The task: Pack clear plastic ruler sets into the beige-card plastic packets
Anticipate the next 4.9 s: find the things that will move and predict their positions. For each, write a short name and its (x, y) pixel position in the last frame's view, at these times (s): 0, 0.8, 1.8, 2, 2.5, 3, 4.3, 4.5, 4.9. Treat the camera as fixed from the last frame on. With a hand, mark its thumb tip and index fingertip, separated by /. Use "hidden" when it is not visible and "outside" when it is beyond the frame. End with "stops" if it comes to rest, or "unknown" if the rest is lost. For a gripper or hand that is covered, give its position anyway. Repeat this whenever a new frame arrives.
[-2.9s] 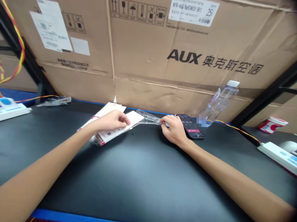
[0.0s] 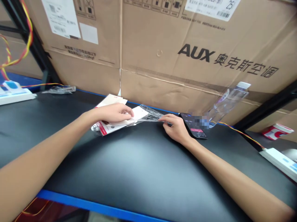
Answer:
beige-card packet with brown stripe: (124, 121) (133, 127) (141, 129) (142, 130) (143, 131) (145, 133) (154, 130) (164, 120) (175, 109)
beige-card packet with red stripe: hidden hidden hidden hidden hidden hidden (141, 165) (151, 152) (138, 138)
clear plastic stencil ruler: (148, 120) (144, 124) (146, 128) (147, 128) hidden hidden hidden hidden hidden
left hand: (130, 118)/(132, 119) (140, 119)/(143, 121) (142, 121)/(147, 126) (142, 120)/(147, 126) (143, 123)/(148, 130) (145, 128)/(151, 133) (154, 127)/(151, 124) (157, 132)/(157, 115) (151, 137)/(151, 129)
right hand: (167, 123)/(158, 122) (161, 123)/(153, 121) (163, 123)/(159, 123) (161, 123)/(157, 123) (159, 122)/(161, 116) (161, 122)/(163, 120) (158, 128)/(154, 119) (164, 119)/(163, 114) (178, 106)/(178, 105)

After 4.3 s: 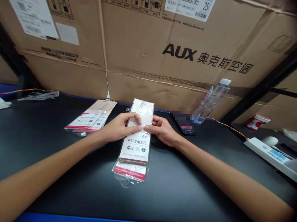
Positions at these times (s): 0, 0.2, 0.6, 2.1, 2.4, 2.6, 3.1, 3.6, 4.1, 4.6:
beige-card packet with brown stripe: (138, 133) (149, 121) (162, 109) (155, 122) stops
beige-card packet with red stripe: (131, 170) (142, 154) (128, 142) (130, 142) (131, 137) (139, 134) (143, 134) (144, 136) (142, 133) (145, 129)
clear plastic stencil ruler: hidden hidden hidden (144, 114) (148, 110) (150, 102) (153, 95) (171, 93) (172, 96) (178, 91)
left hand: (143, 128)/(141, 125) (146, 134)/(146, 116) (141, 139)/(141, 131) (134, 141)/(134, 134) (136, 136)/(134, 129) (141, 134)/(138, 133) (146, 139)/(149, 146) (148, 140)/(148, 139) (150, 139)/(152, 141) (145, 131)/(152, 134)
right hand: (146, 129)/(143, 120) (154, 120)/(152, 114) (166, 106)/(167, 104) (159, 112)/(155, 113) (158, 113)/(159, 114) (163, 109)/(165, 107) (164, 114)/(173, 99) (170, 118)/(177, 104) (170, 120)/(178, 108) (172, 118)/(181, 107)

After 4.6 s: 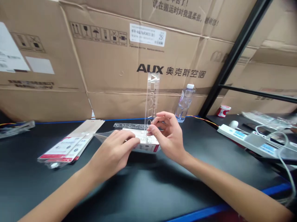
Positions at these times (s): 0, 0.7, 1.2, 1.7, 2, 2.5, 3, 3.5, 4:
beige-card packet with red stripe: (132, 142) (131, 137) (132, 141) (130, 148) (128, 150) (124, 145) (128, 143) (126, 142) (126, 136)
clear plastic stencil ruler: (151, 106) (151, 106) (153, 106) (146, 107) (144, 110) (128, 115) (124, 120) (121, 126) (121, 128)
left hand: (132, 144)/(139, 145) (134, 142)/(139, 142) (134, 140)/(141, 136) (137, 147)/(142, 142) (140, 152)/(142, 141) (138, 146)/(140, 140) (123, 131)/(110, 106) (121, 134)/(110, 109) (113, 124)/(110, 120)
right hand: (151, 128)/(157, 117) (153, 126)/(157, 116) (154, 124)/(156, 116) (151, 129)/(150, 127) (149, 130)/(148, 128) (145, 138)/(143, 135) (146, 139)/(141, 140) (146, 140)/(141, 141) (146, 136)/(144, 136)

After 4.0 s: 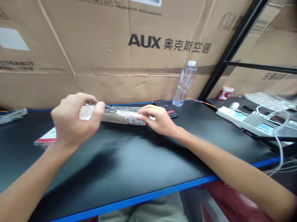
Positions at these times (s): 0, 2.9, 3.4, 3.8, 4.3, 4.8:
beige-card packet with red stripe: (118, 118) (132, 114) (121, 116) (120, 120) (120, 125) (121, 122)
clear plastic stencil ruler: (111, 110) (123, 113) (110, 112) (111, 115) (112, 120) (115, 114)
left hand: (102, 105)/(99, 102) (116, 115)/(113, 114) (112, 116)/(108, 116) unknown

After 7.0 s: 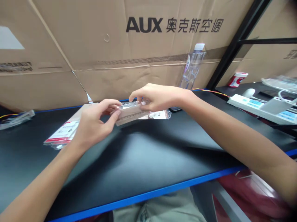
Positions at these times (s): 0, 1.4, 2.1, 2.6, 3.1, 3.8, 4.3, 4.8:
beige-card packet with red stripe: (134, 113) (140, 119) stops
beige-card packet with red stripe: (69, 128) (69, 128) (80, 125) (83, 125) (92, 130) (117, 139) (112, 132) (113, 128)
clear plastic stencil ruler: (130, 112) (132, 119) (132, 118) (132, 118) (132, 118) hidden hidden hidden
clear plastic stencil ruler: hidden (128, 104) (134, 100) (135, 91) (119, 74) (146, 118) (144, 123) (140, 115)
left hand: (120, 114)/(122, 106) (122, 125)/(123, 112) (95, 117)/(90, 117) (97, 110)/(92, 107) (112, 123)/(108, 118) (131, 135)/(128, 124) (120, 127)/(120, 120) (113, 116)/(116, 122)
right hand: (145, 108)/(134, 106) (143, 108)/(139, 107) (146, 101)/(143, 100) (144, 90)/(141, 90) (131, 72)/(131, 69) (161, 116)/(158, 117) (162, 118)/(161, 120) (164, 105)/(164, 106)

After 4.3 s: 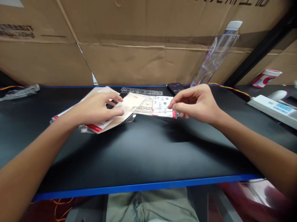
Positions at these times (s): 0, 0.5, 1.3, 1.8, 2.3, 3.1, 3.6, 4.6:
beige-card packet with red stripe: (114, 115) (113, 111) (134, 121) (137, 124) (137, 123) (143, 127) (146, 132) (150, 118)
clear plastic stencil ruler: (151, 110) (148, 100) (143, 117) (142, 110) (141, 105) (143, 107) (143, 108) hidden
left hand: (123, 112)/(124, 105) (117, 99)/(120, 106) (140, 115)/(137, 115) (140, 114)/(138, 117) (146, 118)/(146, 118) (151, 139)/(157, 128) (137, 121)/(155, 112) (148, 124)/(148, 116)
right hand: (172, 108)/(171, 110) (178, 92)/(178, 93) (148, 140)/(145, 118) (149, 153)/(138, 138) (156, 115)/(153, 101) (158, 116)/(160, 109) (156, 116)/(155, 105) (159, 110)/(157, 102)

